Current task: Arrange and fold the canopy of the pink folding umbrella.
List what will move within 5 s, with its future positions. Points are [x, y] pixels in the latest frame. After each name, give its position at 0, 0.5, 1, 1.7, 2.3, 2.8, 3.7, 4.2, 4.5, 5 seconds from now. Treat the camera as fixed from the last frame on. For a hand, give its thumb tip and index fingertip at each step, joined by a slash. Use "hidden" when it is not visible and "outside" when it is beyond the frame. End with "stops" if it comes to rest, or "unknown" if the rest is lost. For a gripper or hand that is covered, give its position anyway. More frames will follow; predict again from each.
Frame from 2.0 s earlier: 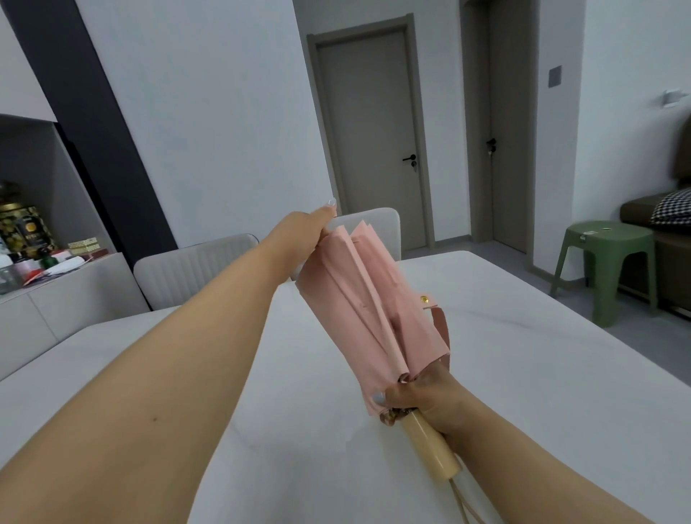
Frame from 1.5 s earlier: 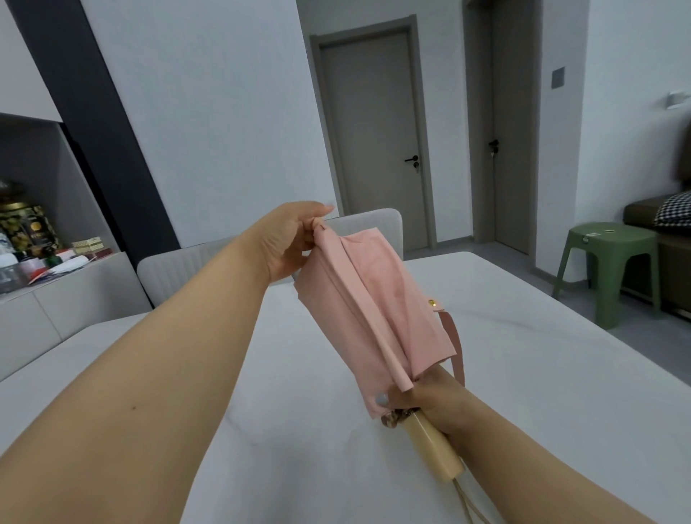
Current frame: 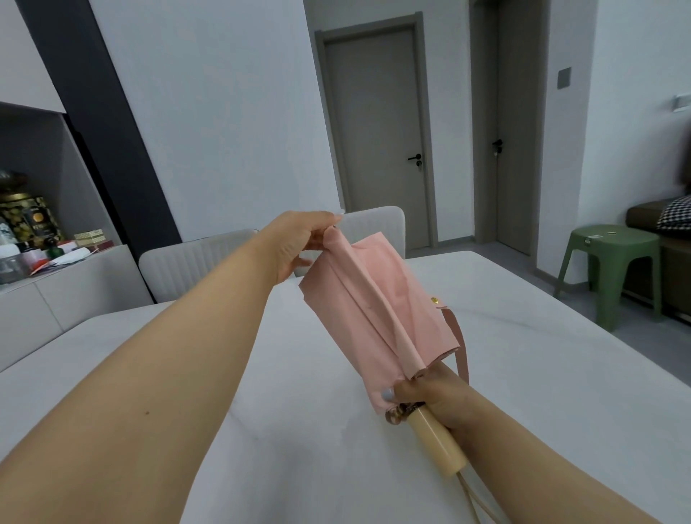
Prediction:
pink folding umbrella: [383, 330] [382, 330] [382, 329] [389, 329] [386, 334] [390, 333] [339, 354] [324, 355] [320, 353] [310, 355]
left hand: [341, 221]/[336, 232] [336, 218]/[331, 229] [324, 201]/[303, 228] [318, 267]/[331, 266] [342, 279]/[348, 267] [362, 291]/[346, 297] [310, 321]/[328, 325] [303, 325]/[349, 315] [301, 322]/[351, 320] [295, 328]/[328, 322]
right hand: [384, 401]/[385, 390] [382, 406]/[384, 396] [383, 403]/[382, 393] [385, 395]/[373, 366] [376, 389]/[379, 371] [377, 384]/[372, 368] [352, 408]/[368, 419] [342, 407]/[352, 427] [347, 387]/[353, 419] [348, 387]/[344, 425]

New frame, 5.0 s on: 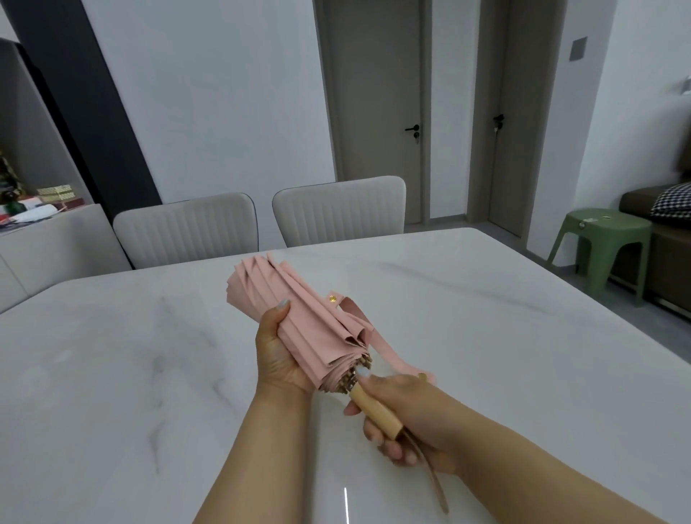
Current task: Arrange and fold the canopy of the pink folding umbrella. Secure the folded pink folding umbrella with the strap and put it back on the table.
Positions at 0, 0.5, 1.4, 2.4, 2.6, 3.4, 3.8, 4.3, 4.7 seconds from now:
pink folding umbrella: [313, 335] [317, 334] [322, 329] [333, 313] [329, 313] [344, 313] [413, 332] [391, 334] [357, 325]
left hand: [295, 303]/[333, 299] [299, 300]/[340, 297] [311, 298]/[351, 300] [345, 299]/[363, 288] [350, 297]/[361, 302] [367, 320]/[373, 305] [424, 365]/[446, 349] [400, 380]/[419, 366] [366, 361]/[380, 358]
right hand: [356, 372]/[350, 413] [352, 378]/[358, 413] [350, 387]/[358, 411] unknown

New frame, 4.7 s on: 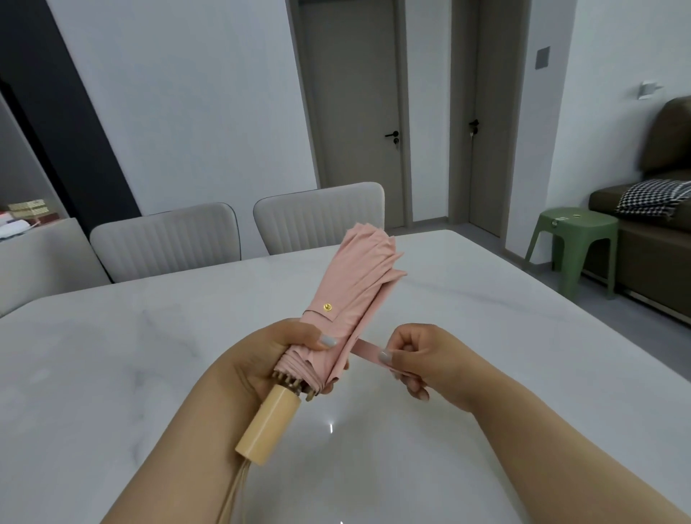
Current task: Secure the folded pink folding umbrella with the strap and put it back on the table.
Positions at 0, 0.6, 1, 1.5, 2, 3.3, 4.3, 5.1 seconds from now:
pink folding umbrella: [331, 327] [336, 353] [337, 363] [344, 369] [345, 373] [354, 356] [313, 384] [116, 384]
left hand: [338, 360]/[354, 357] [345, 380]/[357, 376] [345, 391]/[354, 382] [358, 383]/[364, 380] [360, 411]/[353, 379] [371, 392]/[372, 373] [328, 380]/[332, 382] [140, 372]/[125, 376]
right hand: [377, 356]/[393, 366] [372, 368]/[359, 354] [370, 351]/[359, 349] [369, 354]/[360, 350] [363, 364]/[361, 361] [378, 315]/[395, 308] [335, 274]/[348, 262] [175, 294]/[182, 317]

